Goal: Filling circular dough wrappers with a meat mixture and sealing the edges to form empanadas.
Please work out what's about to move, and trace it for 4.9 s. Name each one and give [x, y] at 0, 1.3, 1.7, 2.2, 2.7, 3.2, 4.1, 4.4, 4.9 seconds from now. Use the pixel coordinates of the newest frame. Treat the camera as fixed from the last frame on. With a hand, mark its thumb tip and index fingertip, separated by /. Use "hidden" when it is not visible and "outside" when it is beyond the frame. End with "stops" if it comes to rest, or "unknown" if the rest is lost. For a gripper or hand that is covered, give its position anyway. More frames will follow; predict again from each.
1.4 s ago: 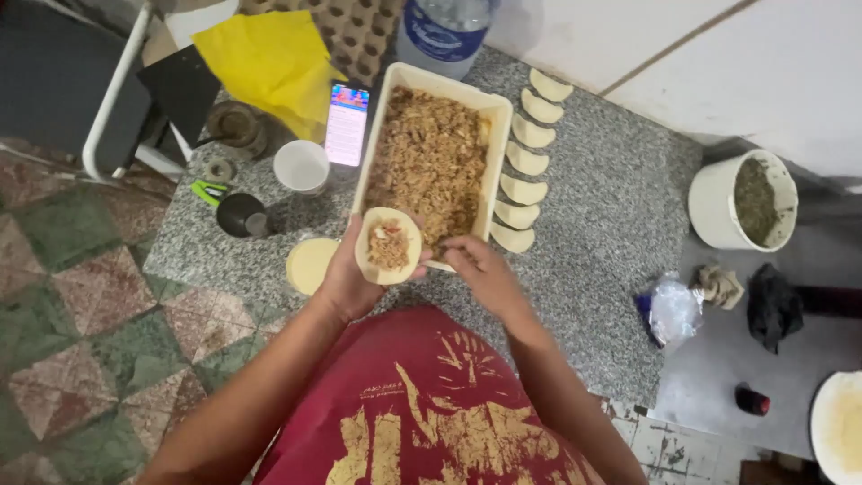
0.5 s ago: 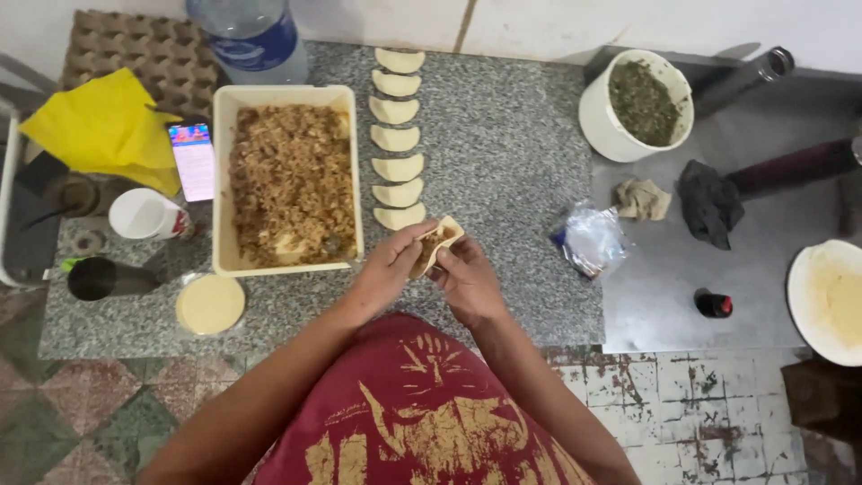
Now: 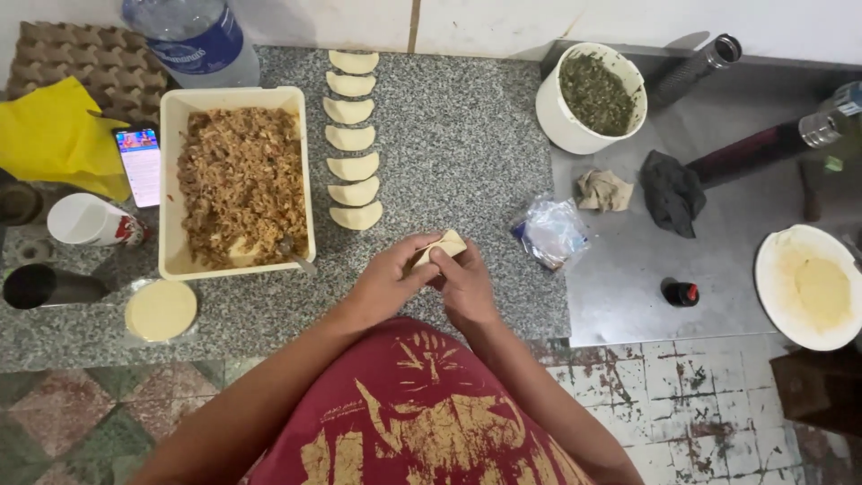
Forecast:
filled empanada dough wrapper: [443, 247] [433, 269] [437, 272] [439, 280] [446, 284] stops
left hand: [438, 262]/[441, 233] [422, 255]/[434, 254] [434, 267]/[437, 256] [439, 280]/[435, 266] [443, 280]/[439, 268] [440, 278]/[439, 272] [437, 290]/[436, 255] [431, 287]/[433, 256] [421, 290]/[426, 270]
right hand: [432, 247]/[437, 241] [450, 264]/[447, 259] [452, 263]/[444, 265] [449, 277]/[444, 274] [455, 280]/[446, 275] [457, 279]/[450, 272] [461, 274]/[455, 269] [463, 275]/[456, 273] [457, 276]/[451, 278]

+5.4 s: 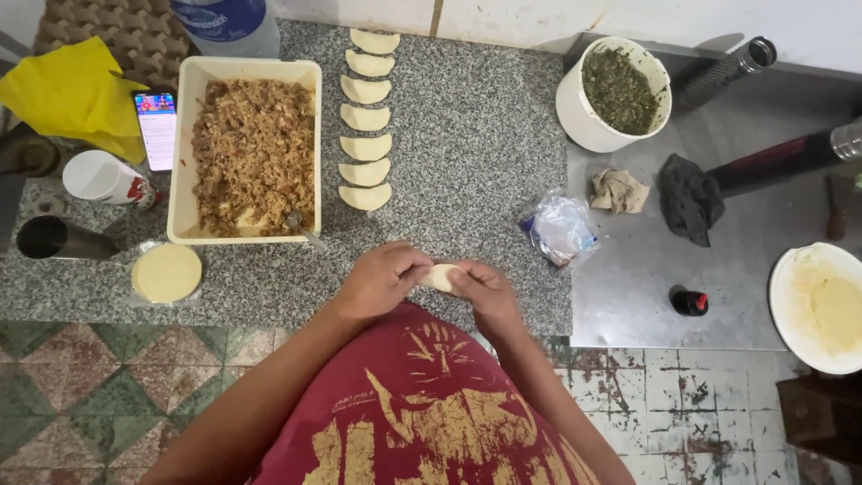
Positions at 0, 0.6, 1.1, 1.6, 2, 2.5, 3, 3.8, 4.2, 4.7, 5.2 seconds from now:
filled empanada dough wrapper: [440, 278] [434, 281] [434, 281] [430, 290] [421, 287] [410, 285] [406, 260] [365, 228] [358, 224] [374, 226] [374, 226]
left hand: [431, 271]/[432, 269] [431, 271]/[434, 270] [430, 274]/[432, 275] [426, 287]/[429, 285] [418, 281]/[422, 276] [414, 298]/[415, 280] [368, 304]/[370, 287] [246, 324]/[254, 309] [186, 294]/[178, 268] [194, 300]/[194, 287] [198, 290]/[192, 282]
right hand: [447, 272]/[444, 271] [449, 279]/[451, 272] [442, 278]/[445, 273] [439, 285]/[440, 280] [434, 298]/[434, 277] [436, 279]/[422, 271] [408, 264]/[410, 254] [380, 237]/[399, 218] [364, 246]/[353, 237] [364, 267]/[359, 250] [329, 286]/[321, 269]

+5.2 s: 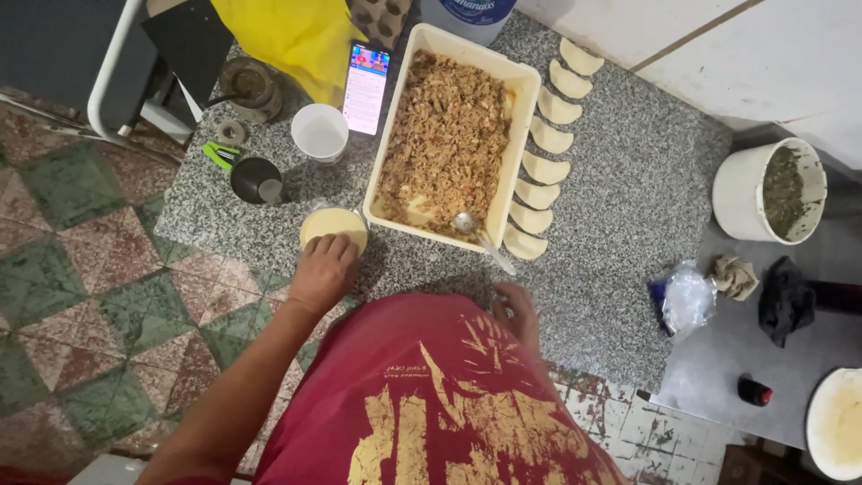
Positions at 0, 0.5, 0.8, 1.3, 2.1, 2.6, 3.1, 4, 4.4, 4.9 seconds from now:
round dough wrapper: [334, 230] [335, 229] [335, 228] [336, 229] [341, 234] [386, 223] [540, 259] [647, 340] [648, 349] [700, 334]
left hand: [355, 259]/[354, 250] [356, 270]/[362, 262] [356, 266]/[361, 255] [347, 253]/[346, 243] [335, 246]/[333, 226] [372, 237]/[369, 218] [518, 229]/[517, 224] [659, 317]/[651, 308] [661, 334]/[660, 324] [693, 327]/[697, 310]
right hand: [496, 301]/[494, 282] [483, 300]/[484, 287] [479, 298]/[479, 286] [478, 297]/[476, 286] [475, 300]/[474, 289] [482, 288]/[479, 272] [552, 268]/[550, 266] [651, 341]/[649, 331] [674, 349]/[668, 336] [721, 349]/[720, 329]

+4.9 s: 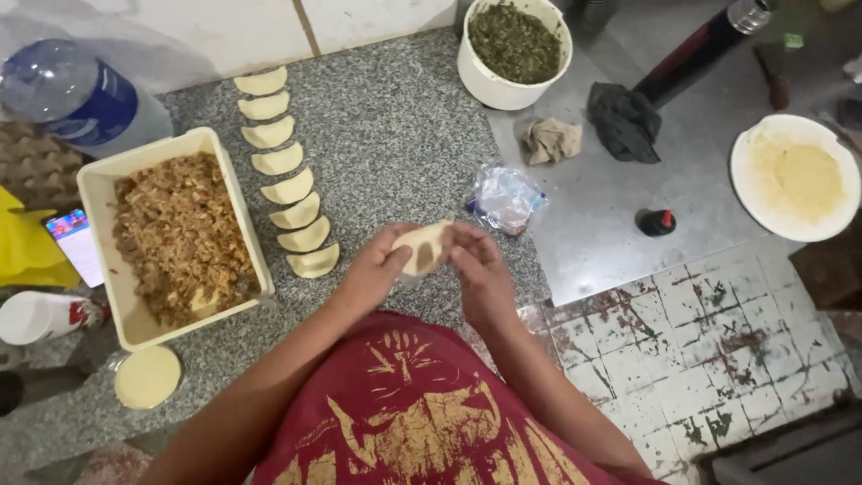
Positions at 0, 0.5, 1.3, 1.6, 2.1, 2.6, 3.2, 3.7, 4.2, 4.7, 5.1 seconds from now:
round dough wrapper: [422, 249] [434, 260] [477, 264] [576, 306] [573, 388] [469, 283] [284, 323] [145, 383] [140, 372] [162, 367] [161, 366]
metal spoon: [253, 288] [253, 288] [253, 288] hidden hidden hidden hidden [263, 288] [234, 263] [178, 301] [189, 293]
clear plastic separator film: hidden hidden [447, 270] [457, 207] hidden hidden hidden hidden hidden hidden hidden
left hand: [411, 248]/[419, 226] [404, 250]/[408, 253] [444, 250]/[449, 257] [439, 192]/[442, 195] [489, 235]/[496, 215] [495, 243]/[503, 253] [253, 292]/[300, 270] [92, 392]/[128, 358] [86, 381]/[128, 350] [117, 375]/[153, 352] [116, 374]/[150, 352]
right hand: [450, 249]/[455, 227] [461, 255]/[463, 241] [493, 272]/[489, 254] [597, 317]/[599, 302] [590, 403]/[601, 392] [511, 311]/[507, 266] [344, 288]/[335, 258] [246, 311]/[258, 276] [236, 278]/[234, 270] [181, 298]/[174, 310] [181, 302]/[184, 298]

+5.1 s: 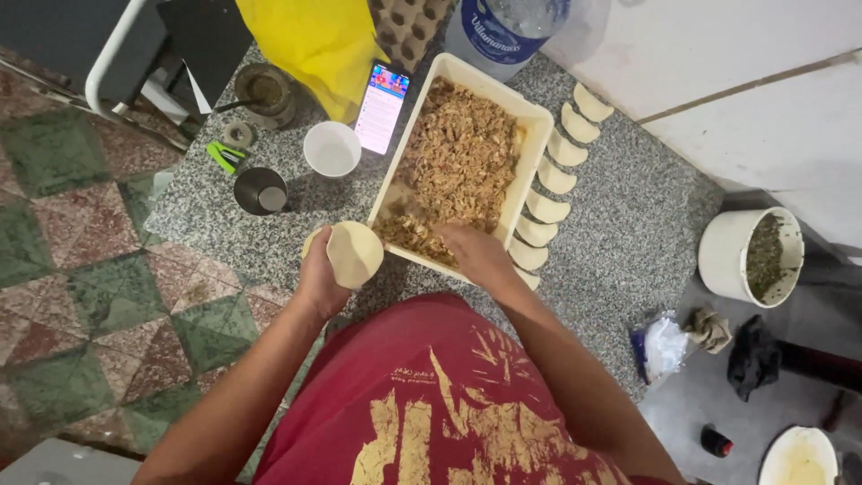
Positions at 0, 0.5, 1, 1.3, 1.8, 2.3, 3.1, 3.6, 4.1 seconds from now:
round dough wrapper: [354, 255] [354, 254] [351, 255] [358, 233] [453, 188] [430, 178] [428, 200] [420, 196] [370, 204]
metal spoon: [424, 220] [415, 234] [425, 242] [469, 226] [468, 209] [459, 219] [459, 203] [447, 213] [428, 232]
left hand: [323, 233]/[348, 232] [322, 236]/[348, 234] [321, 230]/[347, 228] [326, 208]/[353, 208] [433, 157]/[453, 159] [398, 153]/[428, 145] [400, 163]/[433, 164] [384, 160]/[430, 160] [343, 171]/[384, 169]
right hand: [442, 240]/[430, 228] [433, 246]/[423, 240] [442, 242]/[430, 236] [493, 241]/[481, 228] [472, 247]/[473, 218] [474, 272]/[467, 244] [473, 256]/[466, 228] [471, 267]/[461, 239] [458, 270]/[448, 252]

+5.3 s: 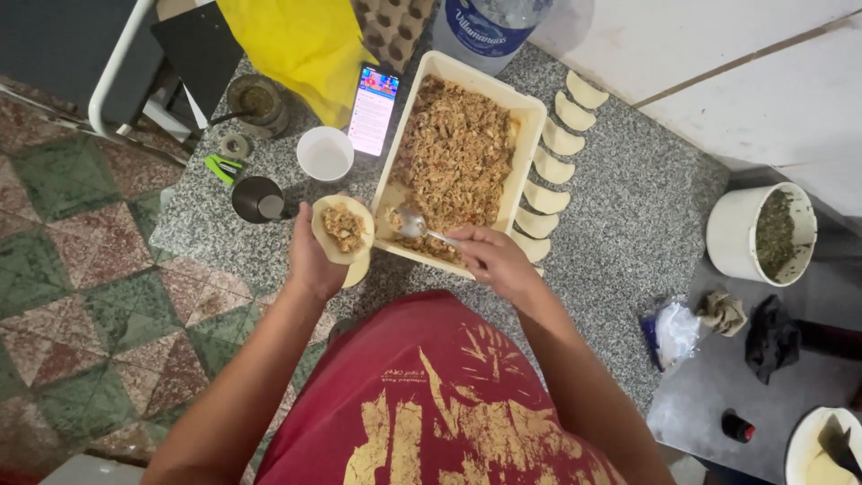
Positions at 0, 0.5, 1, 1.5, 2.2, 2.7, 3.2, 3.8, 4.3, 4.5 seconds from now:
round dough wrapper: [342, 229] [383, 193] [395, 188] [403, 201] [403, 239] [490, 274] [562, 301] [640, 347] [631, 359] [623, 359]
metal spoon: [428, 232] [413, 220] [427, 215] [425, 217] [440, 239] [432, 233] stops
left hand: [303, 204]/[345, 194] [340, 167]/[385, 159] [352, 156]/[401, 149] [363, 167]/[411, 164] [371, 199]/[418, 206] [488, 234]/[511, 253] [566, 291]/[568, 268] [650, 376]/[650, 337] [636, 365]/[647, 352] [638, 364]/[648, 355]
right hand: [462, 247]/[448, 237] [452, 257]/[436, 238] [464, 262]/[451, 245] [462, 263]/[447, 246] [451, 262]/[454, 255] [512, 270]/[506, 270] [565, 309]/[561, 306] [624, 340]/[622, 327] [640, 362]/[632, 348] [633, 363]/[625, 357]

